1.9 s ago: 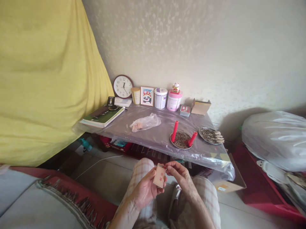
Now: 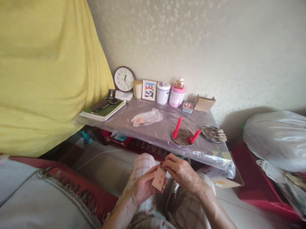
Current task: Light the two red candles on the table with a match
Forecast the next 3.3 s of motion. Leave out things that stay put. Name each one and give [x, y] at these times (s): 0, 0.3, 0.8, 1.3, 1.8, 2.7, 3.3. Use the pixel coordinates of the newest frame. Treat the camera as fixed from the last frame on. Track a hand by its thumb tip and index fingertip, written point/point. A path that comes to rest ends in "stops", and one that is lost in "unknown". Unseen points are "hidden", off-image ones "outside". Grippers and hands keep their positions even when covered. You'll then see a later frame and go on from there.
small tan matchbox: [159, 178] [159, 178] [159, 178] [157, 178] [158, 180] [157, 174] [158, 170]
wooden matchstick: hidden hidden hidden hidden hidden [176, 157] [168, 165]
left hand: [156, 171]/[162, 167] [156, 170]/[162, 166] [156, 171]/[162, 167] [155, 170]/[161, 168] [156, 171]/[161, 172] [154, 168]/[160, 160] [155, 164]/[161, 161]
right hand: [165, 164]/[162, 169] [166, 163]/[163, 168] [165, 166]/[162, 169] [164, 167]/[163, 172] [163, 166]/[164, 174] [176, 157]/[175, 159] [171, 166]/[169, 166]

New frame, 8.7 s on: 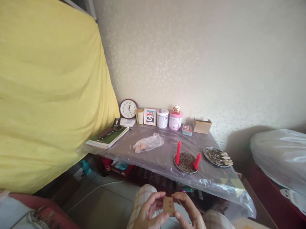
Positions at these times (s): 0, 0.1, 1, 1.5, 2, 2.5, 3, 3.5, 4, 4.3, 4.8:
small tan matchbox: [168, 205] [167, 203] [166, 200] [167, 200] [168, 199] [168, 198] [167, 197] [166, 195] [166, 189] [166, 186] [167, 186]
wooden matchstick: hidden [183, 199] [177, 197] [177, 198] [177, 197] [176, 197] [175, 195] [175, 194] [173, 187] [175, 186] [183, 188]
left hand: [166, 215]/[165, 194] [163, 212]/[164, 195] [163, 206]/[166, 196] [164, 207]/[166, 196] [166, 206]/[167, 195] [166, 204]/[167, 195] [165, 205]/[166, 193] [164, 201]/[165, 191] unknown

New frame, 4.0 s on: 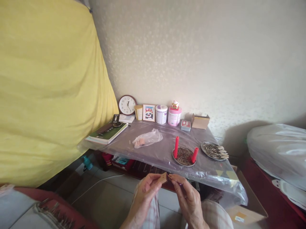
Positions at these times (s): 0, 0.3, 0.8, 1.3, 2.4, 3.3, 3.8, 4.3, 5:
wooden matchstick: [171, 178] [172, 178] [180, 179] [181, 171] [174, 177] [174, 176] [174, 177] [181, 180] [185, 168]
right hand: [174, 182]/[170, 179] [177, 181]/[173, 180] [185, 185]/[181, 184] [186, 173]/[184, 174] [178, 180]/[176, 178] [178, 180]/[176, 179] [180, 180]/[177, 179] [181, 183]/[178, 180] [189, 170]/[187, 171]

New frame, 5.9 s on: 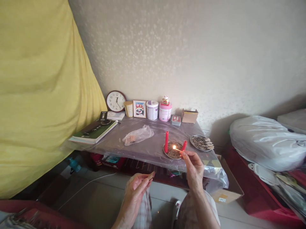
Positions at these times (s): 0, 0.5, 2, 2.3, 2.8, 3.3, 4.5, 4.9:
wooden matchstick: [178, 150] [175, 145] [170, 133] [170, 133] [171, 132] [171, 132] [191, 143] [190, 143]
right hand: [182, 152]/[184, 154] [179, 146]/[180, 148] [173, 133]/[174, 136] [172, 132]/[174, 136] [173, 133]/[174, 135] [173, 132]/[174, 136] [195, 144]/[194, 146] [193, 144]/[192, 146]

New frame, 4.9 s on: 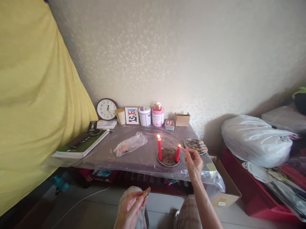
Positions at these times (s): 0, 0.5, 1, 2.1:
wooden matchstick: [183, 148] [182, 148] [182, 149] [190, 149]
right hand: [186, 149]/[185, 151] [185, 149]/[184, 151] [185, 149]/[184, 152] [194, 148]/[194, 153]

